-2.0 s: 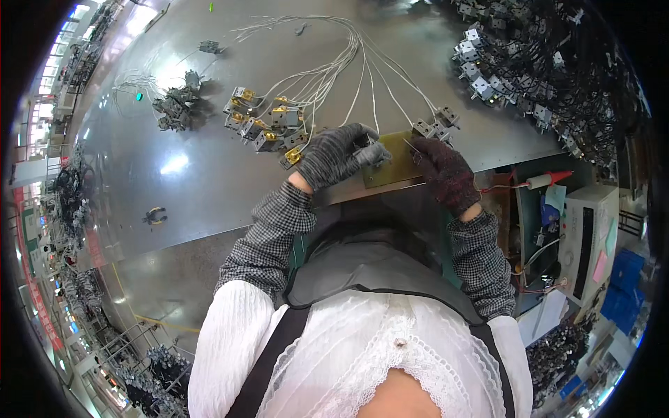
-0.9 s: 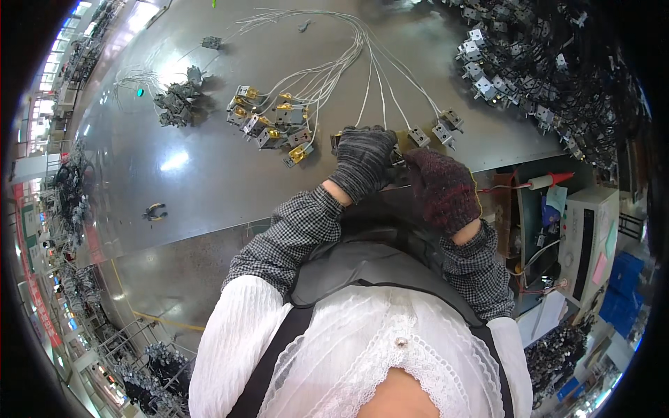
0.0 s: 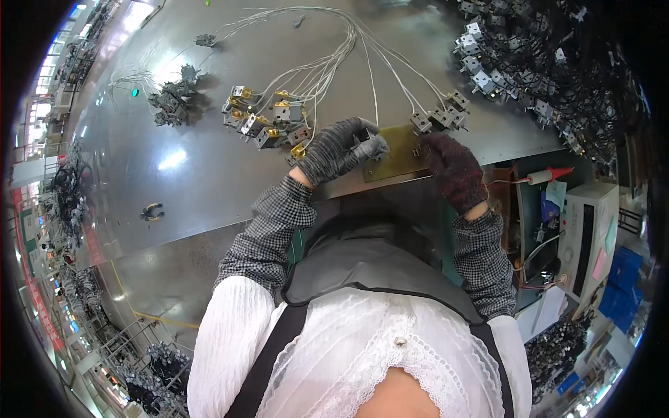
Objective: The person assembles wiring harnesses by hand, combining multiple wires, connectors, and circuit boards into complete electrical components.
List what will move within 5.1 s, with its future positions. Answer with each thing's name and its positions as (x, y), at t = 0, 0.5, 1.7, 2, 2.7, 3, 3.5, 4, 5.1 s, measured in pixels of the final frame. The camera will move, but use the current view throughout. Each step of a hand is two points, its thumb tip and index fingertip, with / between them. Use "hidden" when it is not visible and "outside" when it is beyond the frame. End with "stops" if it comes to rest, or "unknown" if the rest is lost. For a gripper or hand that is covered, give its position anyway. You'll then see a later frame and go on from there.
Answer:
bundle of white wires with metal connectors: (334, 101) (335, 103) (336, 103) (334, 104) (341, 105) (344, 103) (345, 103) (347, 101) (353, 103)
thin metal test probe with lead: (395, 154) (406, 146) (395, 155) (365, 179) (398, 153) (412, 142) (400, 157) (404, 156) hidden
left hand: (374, 143)/(374, 124) (387, 163)/(375, 144) (361, 174)/(359, 132) (318, 168)/(335, 150) (375, 141)/(370, 130) (395, 164)/(375, 139) (398, 164)/(385, 135) (396, 168)/(387, 130) (386, 133)/(379, 96)
right hand: (433, 153)/(428, 138) (420, 160)/(414, 147) (410, 169)/(404, 155) (374, 192)/(367, 177) (420, 149)/(416, 134) (426, 154)/(422, 140) (415, 165)/(408, 152) (417, 162)/(409, 149) (404, 164)/(402, 149)

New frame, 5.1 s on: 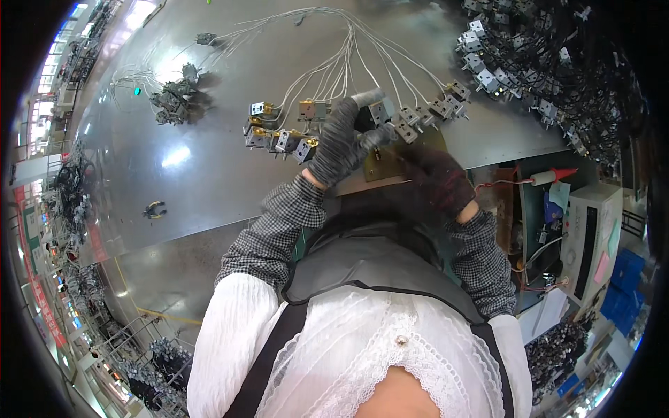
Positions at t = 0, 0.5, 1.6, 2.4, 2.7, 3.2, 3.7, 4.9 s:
thin metal test probe with lead: hidden (410, 134) (405, 155) (384, 158) (391, 150) (401, 137) (401, 136) (405, 146)
left hand: (386, 133)/(380, 95) (375, 143)/(373, 126) (403, 167)/(388, 137) (334, 97)/(332, 86) (381, 135)/(366, 101) (390, 146)/(384, 121) (388, 149)/(372, 135) (395, 150)/(390, 126)
right hand: (406, 163)/(403, 148) (419, 146)/(416, 131) (420, 163)/(413, 150) (394, 177)/(391, 160) (384, 182)/(380, 166) (412, 152)/(408, 136) (417, 152)/(409, 136) (419, 161)/(412, 150)

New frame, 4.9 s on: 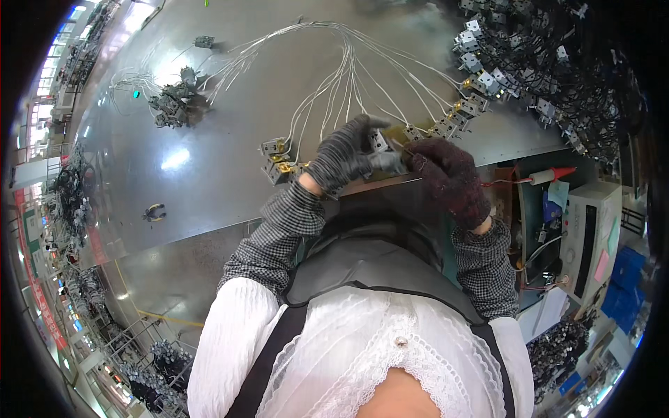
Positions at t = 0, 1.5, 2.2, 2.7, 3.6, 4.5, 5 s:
bundle of white wires with metal connectors: (361, 107) (355, 99) (358, 97) (357, 95) (356, 88) stops
left hand: (392, 151)/(387, 127) (398, 159)/(377, 136) (400, 160)/(387, 134) (381, 129)/(365, 107) (395, 159)/(377, 135) (399, 163)/(384, 132) (398, 162)/(388, 129)
right hand: (416, 162)/(409, 151) (418, 150)/(410, 138) (414, 163)/(407, 150) (416, 158)/(411, 147) (416, 150)/(408, 137) (411, 168)/(404, 150) (414, 170)/(405, 152)

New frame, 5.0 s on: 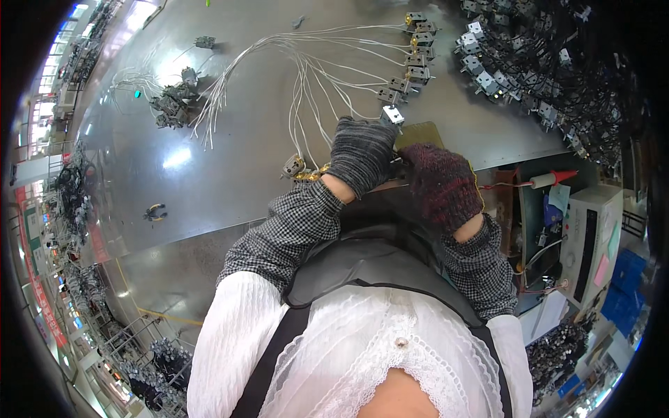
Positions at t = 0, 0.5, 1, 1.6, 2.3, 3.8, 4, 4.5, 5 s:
thin metal test probe with lead: (398, 159) (389, 168) (395, 157) (402, 144) (401, 163) (392, 140) (396, 140) (396, 142) (399, 158)
left hand: (398, 165)/(389, 132) (348, 162)/(332, 109) (381, 151)/(376, 124) (390, 166)/(379, 142) (400, 168)/(384, 142) (363, 157)/(375, 138) (382, 156)/(370, 136) (383, 152)/(371, 140) (399, 170)/(379, 145)
right hand: (414, 173)/(406, 156) (401, 181)/(394, 169) (412, 160)/(403, 144) (417, 156)/(412, 143) (411, 170)/(404, 155) (404, 158)/(397, 141) (410, 155)/(402, 139) (410, 154)/(402, 139) (411, 166)/(400, 147)

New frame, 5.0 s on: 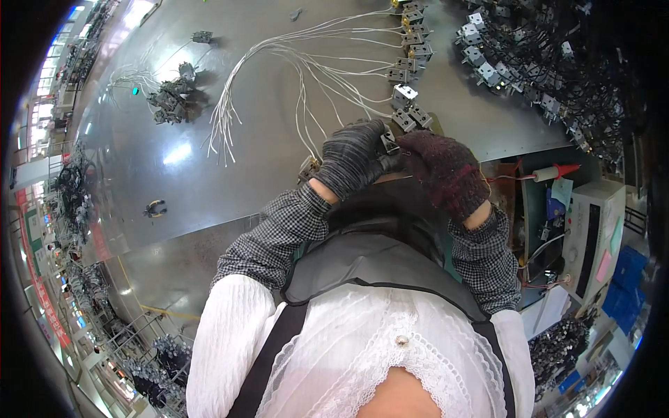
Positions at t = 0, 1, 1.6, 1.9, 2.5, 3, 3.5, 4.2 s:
thin metal test probe with lead: (400, 149) (403, 147) (403, 124) (398, 130) (399, 150) (394, 142) (406, 132) (399, 150)
left hand: (400, 162)/(379, 137) (389, 144)/(368, 107) (379, 143)/(372, 122) (393, 163)/(382, 132) (404, 163)/(386, 134) (392, 161)/(378, 117) (385, 157)/(365, 136) (400, 160)/(379, 134)
right hand: (413, 158)/(401, 139) (416, 159)/(408, 145) (415, 139)/(409, 124) (416, 148)/(409, 132) (419, 166)/(406, 145) (410, 165)/(404, 147) (421, 147)/(412, 132) (412, 157)/(403, 140)

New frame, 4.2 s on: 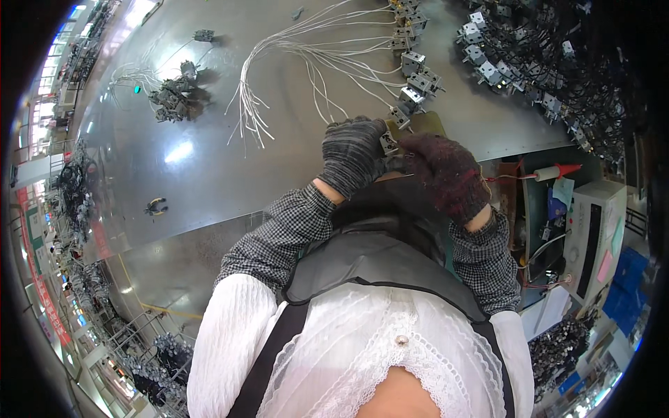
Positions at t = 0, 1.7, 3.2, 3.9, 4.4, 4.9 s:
thin metal test probe with lead: (400, 148) (410, 129) (401, 151) (399, 152) (401, 151) (368, 173)
left hand: (401, 158)/(380, 132) (384, 154)/(370, 128) (395, 158)/(390, 130) (401, 158)/(390, 129) (405, 163)/(388, 130) (361, 165)/(364, 130)
right hand: (413, 156)/(404, 138) (422, 143)/(413, 124) (414, 159)/(404, 140) (417, 164)/(406, 148) (415, 160)/(405, 144) (393, 187)/(382, 172)

